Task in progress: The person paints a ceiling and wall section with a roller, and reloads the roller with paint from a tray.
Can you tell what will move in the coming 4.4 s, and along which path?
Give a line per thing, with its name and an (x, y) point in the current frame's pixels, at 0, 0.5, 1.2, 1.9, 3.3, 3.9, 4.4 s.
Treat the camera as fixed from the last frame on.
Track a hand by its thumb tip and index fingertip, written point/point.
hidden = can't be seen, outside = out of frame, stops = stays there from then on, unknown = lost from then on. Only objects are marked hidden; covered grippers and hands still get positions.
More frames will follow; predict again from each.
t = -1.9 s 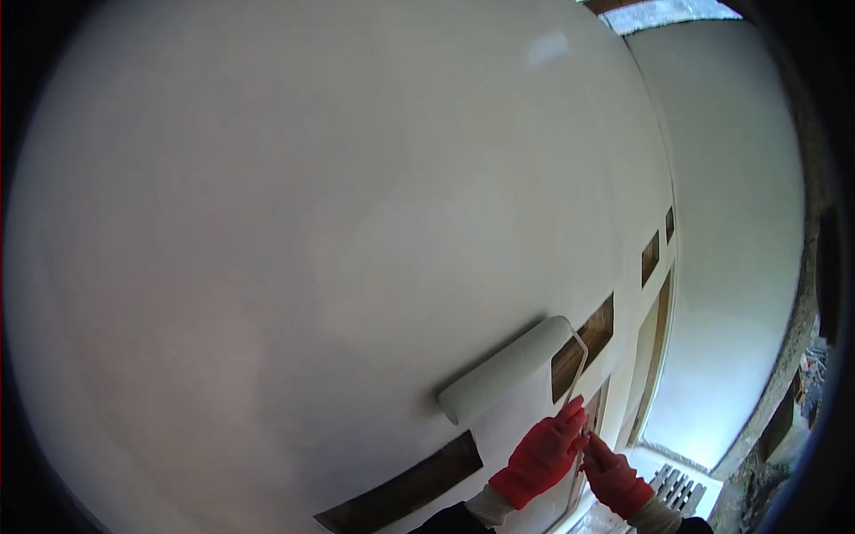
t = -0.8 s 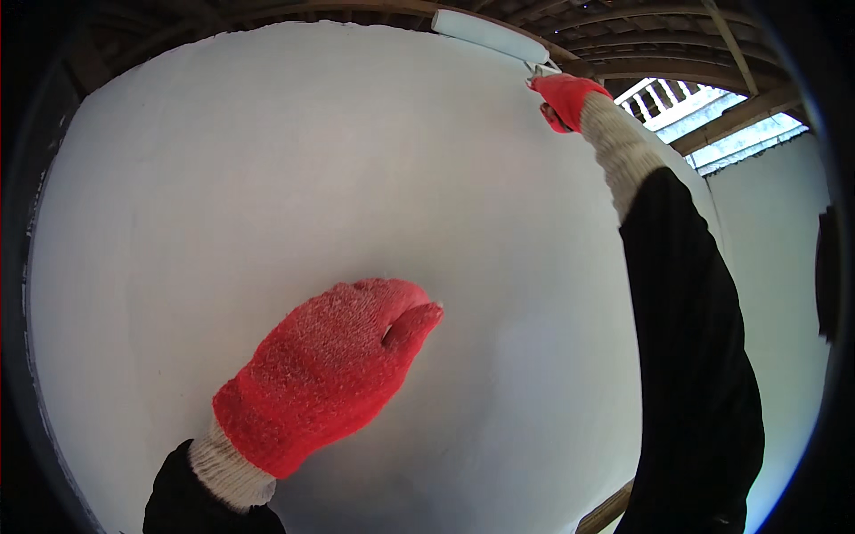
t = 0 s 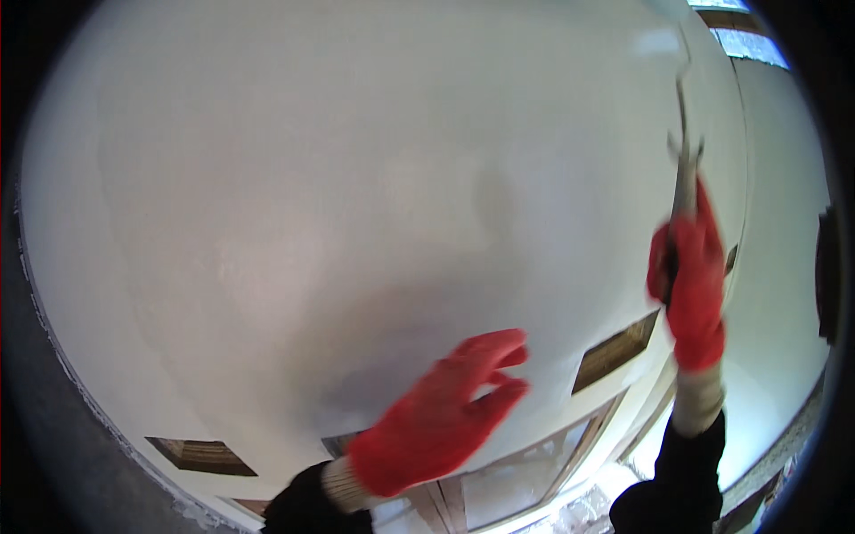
paint roller: (641, 33) (528, 395) (487, 420) (483, 367) hidden (511, 137) (453, 435)
left hand: (516, 391)/(522, 335) (570, 458)/(576, 460) (523, 469)/(528, 473) (528, 450)/(529, 431) (244, 295)/(251, 246) (432, 484)/(445, 462) outside/(492, 516)
right hand: (684, 217)/(684, 167) (547, 513)/(555, 492) (511, 518)/(524, 497) (521, 493)/(528, 467) outside (571, 402)/(603, 355) outside/(495, 513)

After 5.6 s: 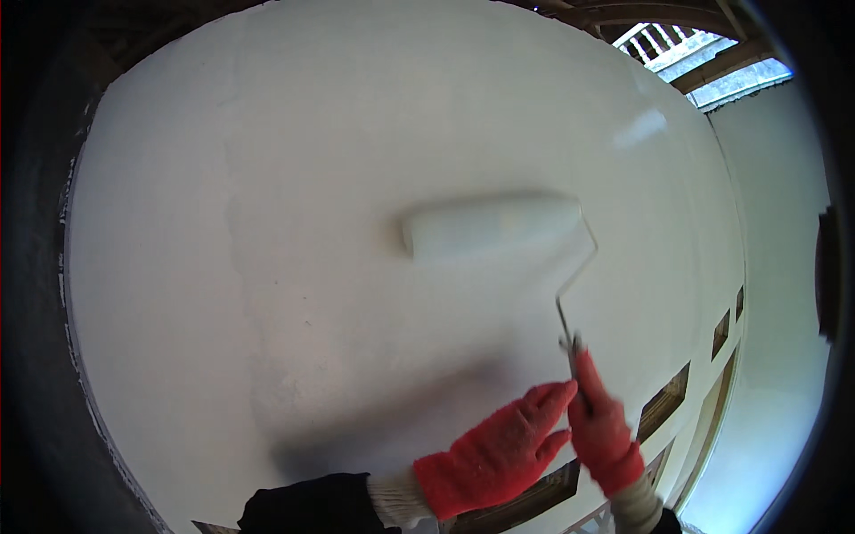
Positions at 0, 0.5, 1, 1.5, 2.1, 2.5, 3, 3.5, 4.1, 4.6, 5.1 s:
paint roller: (492, 224) outside (486, 195) (517, 432) (480, 520) (474, 511) (451, 444) (391, 187) hidden hidden (474, 451)
left hand: (568, 440)/(577, 387) (436, 352)/(436, 295) (427, 432)/(427, 388) (550, 529)/(535, 496) outside (530, 533)/outside (520, 517)/(513, 488) (463, 465)/(441, 407) (296, 403)/(279, 350) (283, 460)/(287, 424) outside/(432, 531)
right hand: (577, 399)/(584, 349) (470, 45)/(466, 34) (487, 43)/(481, 53) outside/(560, 517) outside outside outside (481, 385)/(490, 324) (370, 25)/(374, 18) (443, 91)/(449, 66) (461, 493)/(478, 433)

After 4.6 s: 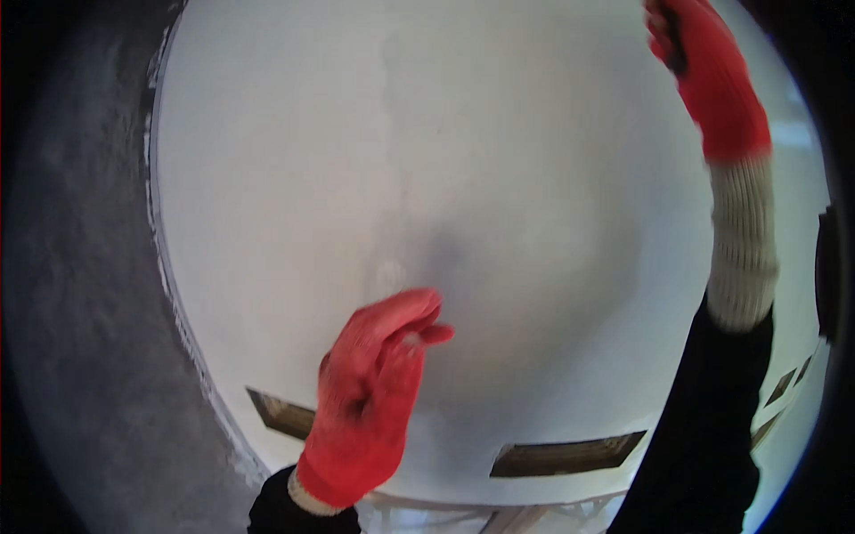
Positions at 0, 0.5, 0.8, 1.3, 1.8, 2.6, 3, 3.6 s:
paint roller: hidden (591, 381) (542, 442) (383, 456) (304, 520) outside (200, 486) (209, 414)
left hand: (409, 342)/(426, 294) (515, 485)/(502, 454) (504, 496)/(461, 473) (459, 517)/(461, 514) outside outside (300, 526)/(302, 523) (316, 484)/(304, 481)
right hand: outside (559, 424)/(599, 363) (516, 493)/(527, 452) outside (478, 485)/(452, 464) (404, 469)/(382, 437) outside outside

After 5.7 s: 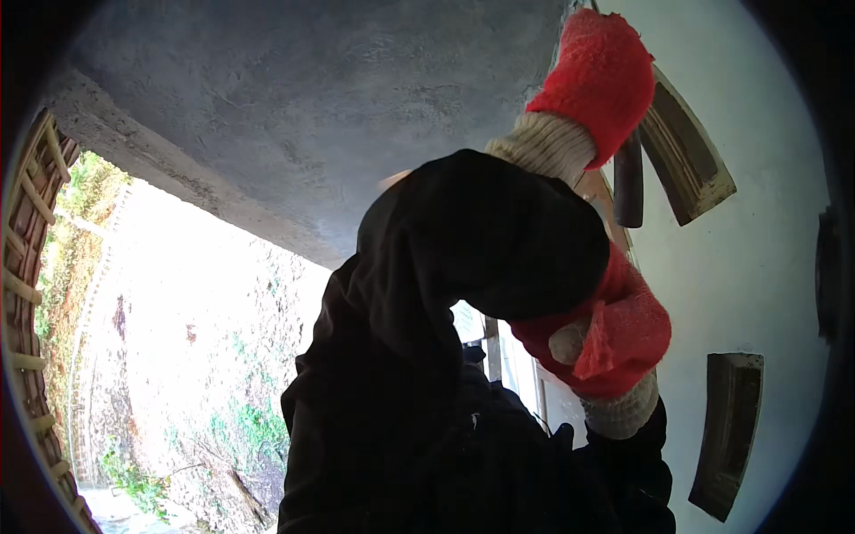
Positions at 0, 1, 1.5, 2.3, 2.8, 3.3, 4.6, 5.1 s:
paint roller: (628, 180) (610, 221) (602, 238) (413, 200) (376, 307) (377, 315) (403, 280) (412, 279)
white paint tray: (453, 310) (453, 310) (453, 310) (453, 310) (453, 310) (444, 307) (504, 303) (515, 314)
left hand: (634, 53)/(623, 52) (621, 163)/(619, 152) (588, 163)/(584, 153) (434, 270)/(439, 277) (410, 330)/(411, 329) (407, 325)/(407, 326) (439, 315)/(445, 315) (446, 320)/(451, 321)
right hand: (549, 312)/(518, 247) (526, 385)/(502, 322) (517, 344)/(508, 303) (504, 347)/(501, 347) (485, 328)/(488, 326) (477, 321)/(481, 318) (547, 349)/(546, 343) (558, 362)/(557, 357)

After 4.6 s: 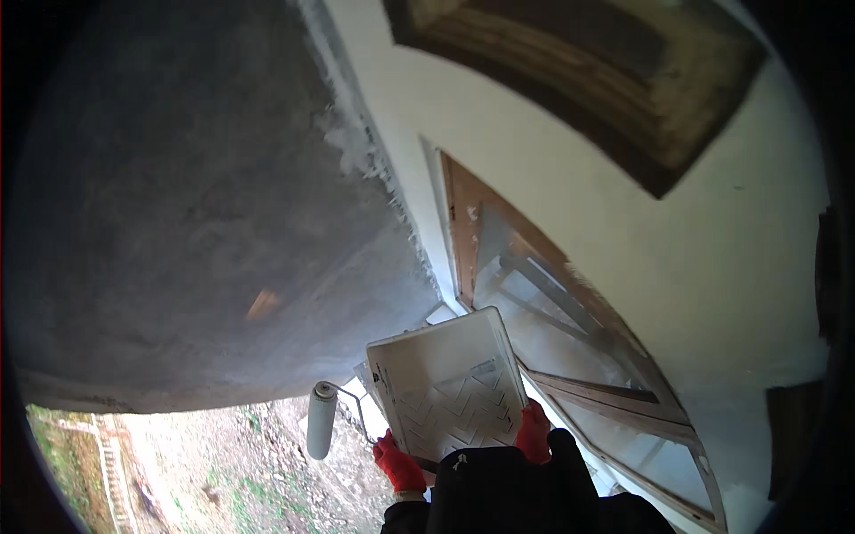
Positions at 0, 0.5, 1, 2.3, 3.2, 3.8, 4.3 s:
paint roller: (321, 421) (325, 421) (326, 440) (345, 409) (396, 328) (569, 302) (585, 352)
white paint tray: (446, 387) (464, 400) (422, 404) (408, 386) (403, 378) stops
left hand: (380, 439)/(389, 432) (387, 446)/(395, 441) (380, 448)/(387, 444) (380, 413)/(387, 415) (469, 408)/(463, 385) (557, 436)/(547, 451) (542, 441)/(530, 453)
right hand: (526, 408)/(522, 400) (545, 423)/(541, 415) (494, 396)/(493, 390) (451, 380)/(451, 378) (414, 403)/(422, 386) (475, 437)/(485, 413) (473, 451)/(483, 428)

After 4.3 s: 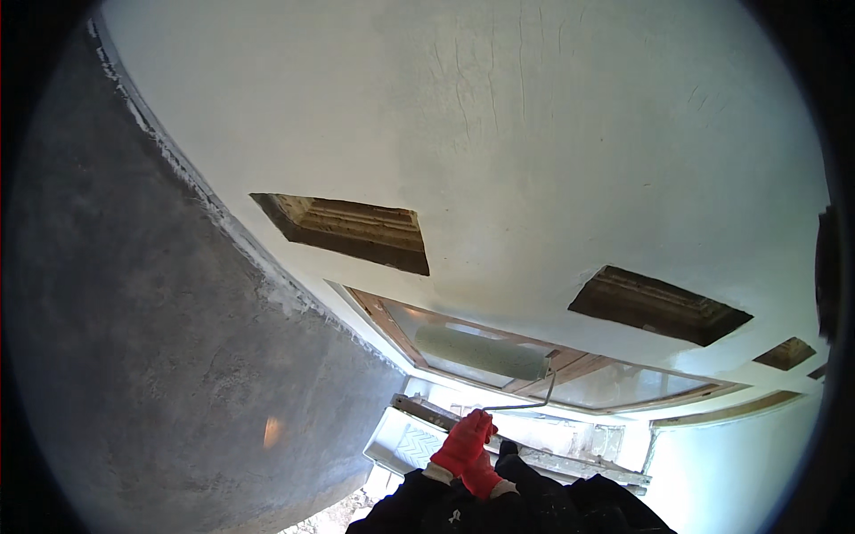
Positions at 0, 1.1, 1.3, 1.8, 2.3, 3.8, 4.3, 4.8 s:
paint roller: (481, 352) (478, 334) (478, 325) (486, 250) (505, 102) hidden hidden hidden
left hand: (487, 417)/(486, 428) (488, 393)/(484, 398) (488, 388)/(484, 395) (498, 352)/(494, 361) (538, 276)/(535, 310) unknown
right hand: (446, 443)/(449, 429) (439, 412)/(446, 396) (437, 409)/(444, 392) (444, 386)/(457, 359) (470, 390)/(497, 335) unknown

